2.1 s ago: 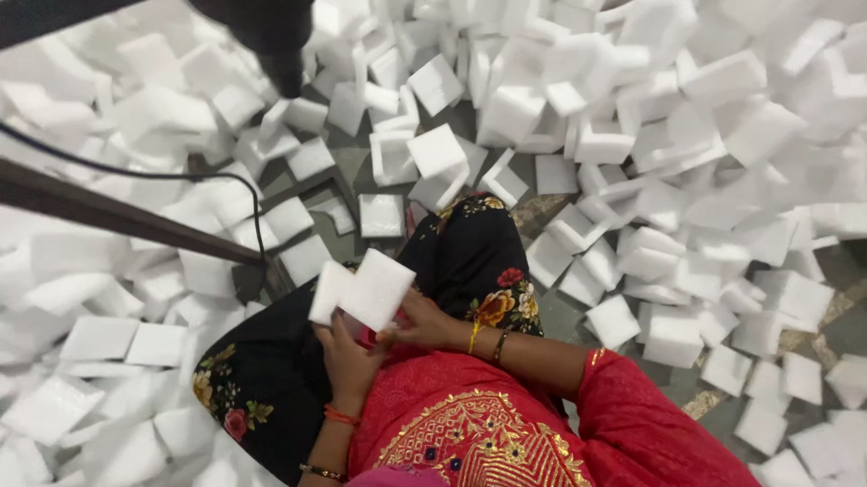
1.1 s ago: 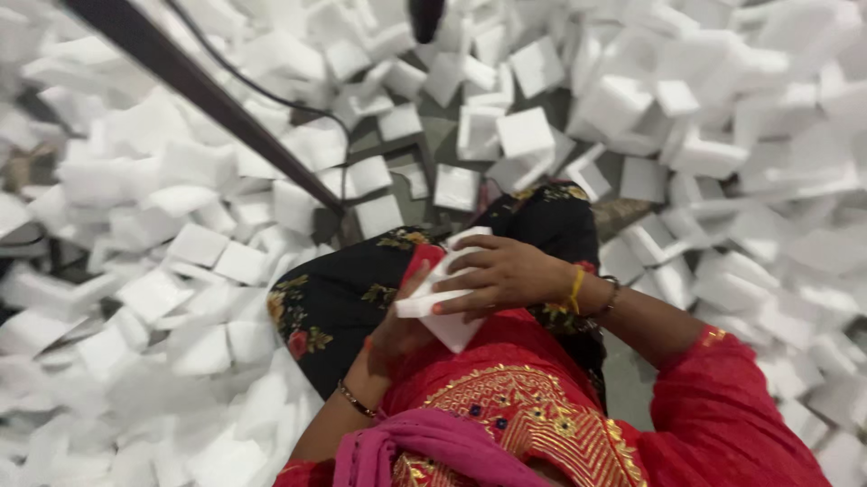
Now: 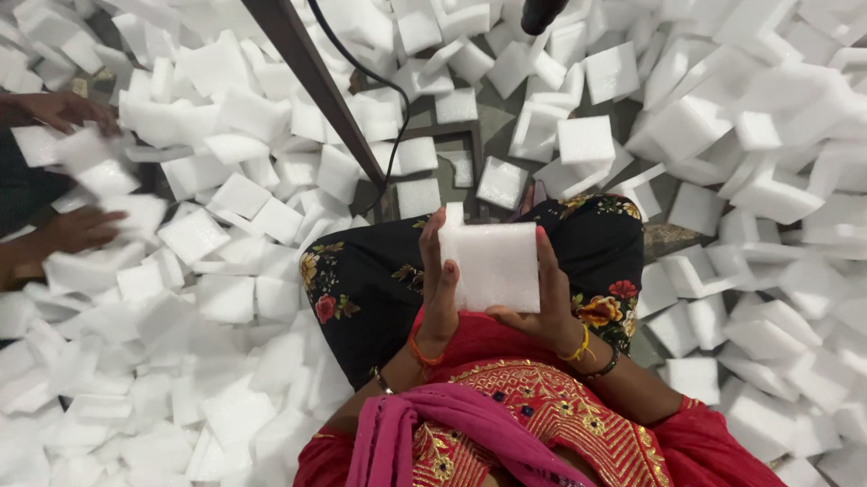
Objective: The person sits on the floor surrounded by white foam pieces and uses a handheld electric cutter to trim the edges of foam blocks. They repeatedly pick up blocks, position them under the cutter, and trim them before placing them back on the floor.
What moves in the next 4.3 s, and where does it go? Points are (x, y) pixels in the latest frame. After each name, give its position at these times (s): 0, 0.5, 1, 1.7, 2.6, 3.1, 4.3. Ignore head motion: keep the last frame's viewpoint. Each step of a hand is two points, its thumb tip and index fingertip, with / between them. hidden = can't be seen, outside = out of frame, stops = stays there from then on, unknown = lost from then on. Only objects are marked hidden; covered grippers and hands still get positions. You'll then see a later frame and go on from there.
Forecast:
white foam corner block: (490, 264) (491, 131) (511, 16) (510, 227) (526, 287) (538, 269) (570, 178)
left hand: (445, 261)/(440, 213) (424, 104)/(456, 69) outside (513, 265)/(462, 186) (503, 300)/(475, 251) (478, 291)/(488, 222) (520, 167)/(523, 112)
right hand: (487, 312)/(541, 228) (520, 136)/(524, 81) outside (509, 263)/(550, 181) (529, 323)/(573, 256) (543, 295)/(585, 236) (586, 187)/(626, 122)

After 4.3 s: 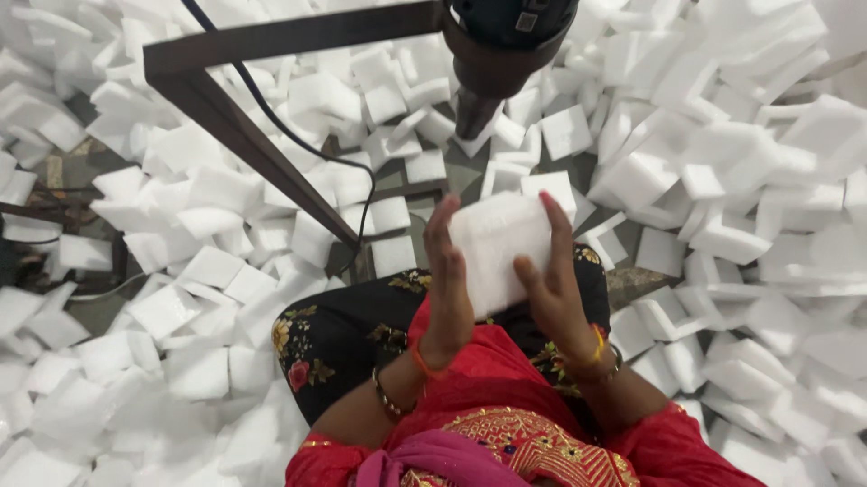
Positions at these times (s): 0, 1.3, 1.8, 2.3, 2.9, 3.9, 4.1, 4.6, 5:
white foam corner block: (500, 252) (470, 366) (640, 295) hidden hidden hidden hidden hidden hidden
white foam piece: (313, 239) (313, 239) (313, 239) (306, 250) (269, 258) (449, 294) (450, 296) (455, 301) (464, 319)
white foam square: hidden hidden hidden hidden hidden hidden hidden (265, 311) (428, 342)
left hand: (451, 248)/(451, 196) (463, 406)/(445, 390) (361, 303)/(356, 299) (322, 280)/(326, 268) (268, 267)/(250, 278) (299, 209)/(267, 193) (321, 213)/(293, 211) (277, 307)/(241, 301) (425, 357)/(391, 305)
right hand: (517, 258)/(546, 197) (494, 396)/(505, 375) (649, 300)/(641, 281) (764, 366)/(773, 346) (523, 292)/(525, 282) (455, 298)/(462, 283) (455, 299)/(463, 285) (460, 306)/(465, 292) (490, 303)/(495, 276)

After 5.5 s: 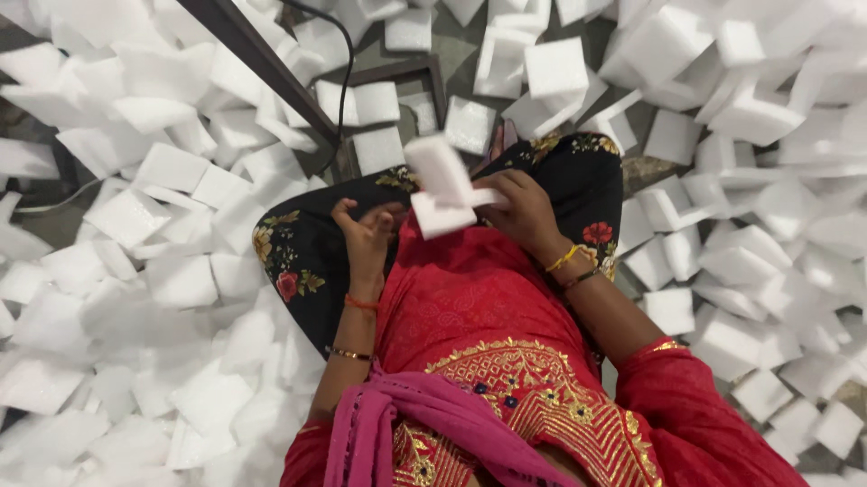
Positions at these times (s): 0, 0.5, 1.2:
white foam piece: (450, 211) (438, 215) (428, 201)
white foam square: (438, 168) (400, 176) (412, 160)
left hand: (392, 215)/(364, 197) (409, 211)/(413, 193) (415, 222)/(391, 196)

